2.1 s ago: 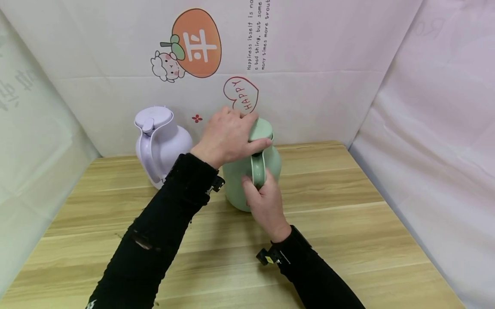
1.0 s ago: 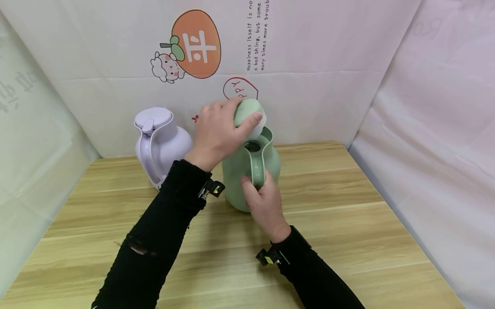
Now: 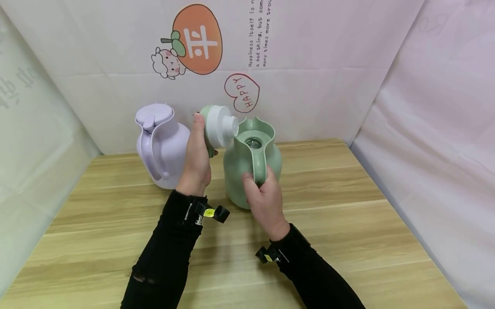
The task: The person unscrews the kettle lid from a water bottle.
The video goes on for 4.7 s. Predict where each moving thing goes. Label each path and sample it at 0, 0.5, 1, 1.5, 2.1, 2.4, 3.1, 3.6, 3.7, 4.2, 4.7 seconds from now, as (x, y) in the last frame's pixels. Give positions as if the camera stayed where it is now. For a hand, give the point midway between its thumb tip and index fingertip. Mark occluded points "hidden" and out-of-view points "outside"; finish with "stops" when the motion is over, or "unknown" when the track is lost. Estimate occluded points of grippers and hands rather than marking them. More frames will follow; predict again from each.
green thermos jug: (253, 165) (253, 164) (256, 162) (263, 158) (271, 152) (273, 149) (278, 144) (279, 141) stops
green and white screw lid: (218, 127) (209, 141) (211, 152) (215, 158) (221, 161) (225, 163) (229, 163) (231, 163) (232, 163) (234, 162) (237, 160)
left hand: (212, 115) (203, 131) (206, 143) (210, 151) (217, 156) (220, 158) (224, 158) (236, 161) (240, 165) (245, 170) (245, 168)
right hand: (253, 176) (253, 176) (261, 171) (271, 165) (281, 158) (285, 154) (289, 146) (292, 143) stops

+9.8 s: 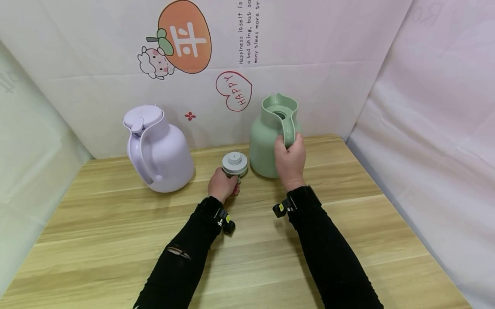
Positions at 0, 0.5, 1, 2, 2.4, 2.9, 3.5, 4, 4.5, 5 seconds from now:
left hand: (239, 177) (238, 177) (235, 177) (217, 173) (209, 177) (211, 181) (217, 187) (217, 189) (219, 191) (220, 193)
right hand: (288, 140) (287, 139) (284, 140) (290, 143) (283, 154) (259, 171) (245, 184) (243, 189) unknown

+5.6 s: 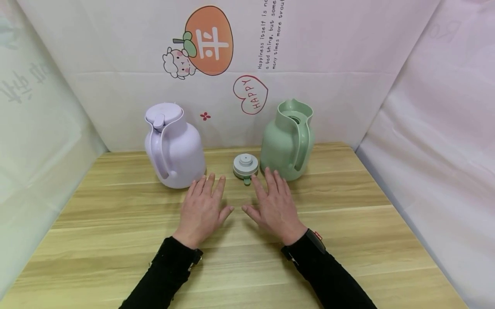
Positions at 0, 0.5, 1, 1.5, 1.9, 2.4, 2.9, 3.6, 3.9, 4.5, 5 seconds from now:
left hand: (233, 192) (231, 188) (227, 183) (208, 173) (184, 165) (148, 154) (132, 148) (134, 145) (132, 142) (134, 139) (147, 142)
right hand: (254, 191) (253, 190) (250, 184) (240, 174) (231, 167) (222, 159) (216, 150) (208, 139) (207, 136) (204, 129) (204, 131)

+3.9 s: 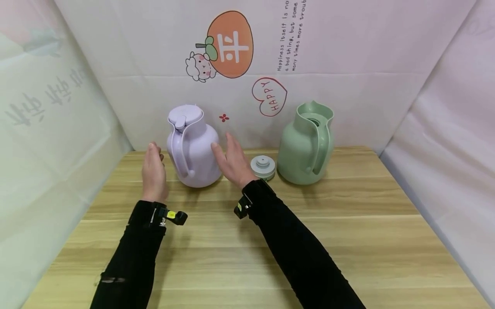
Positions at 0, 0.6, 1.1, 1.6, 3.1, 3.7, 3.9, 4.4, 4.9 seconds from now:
lavender thermos jug: (194, 147) (194, 147) (194, 147) (194, 146) (195, 151) (196, 153) (196, 154) (197, 157) (199, 159)
left hand: (156, 142) (157, 139) (169, 142) (172, 139) (174, 144) (174, 144) (175, 145) (176, 148) (180, 148)

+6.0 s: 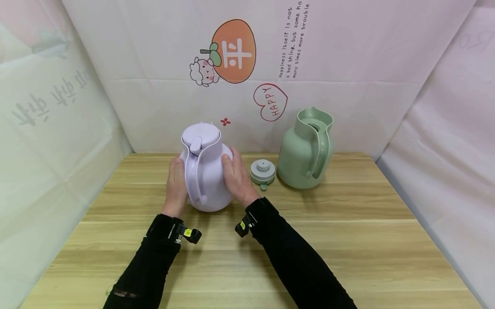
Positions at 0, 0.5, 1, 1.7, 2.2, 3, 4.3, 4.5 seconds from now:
lavender thermos jug: (207, 167) (210, 171) (212, 174) (216, 177) (218, 179) stops
left hand: (187, 157) (188, 158) (191, 161) (193, 163) (195, 166) (195, 167) (188, 168) (186, 171)
right hand: (232, 149) (236, 152) (239, 155) (242, 158) (244, 161) stops

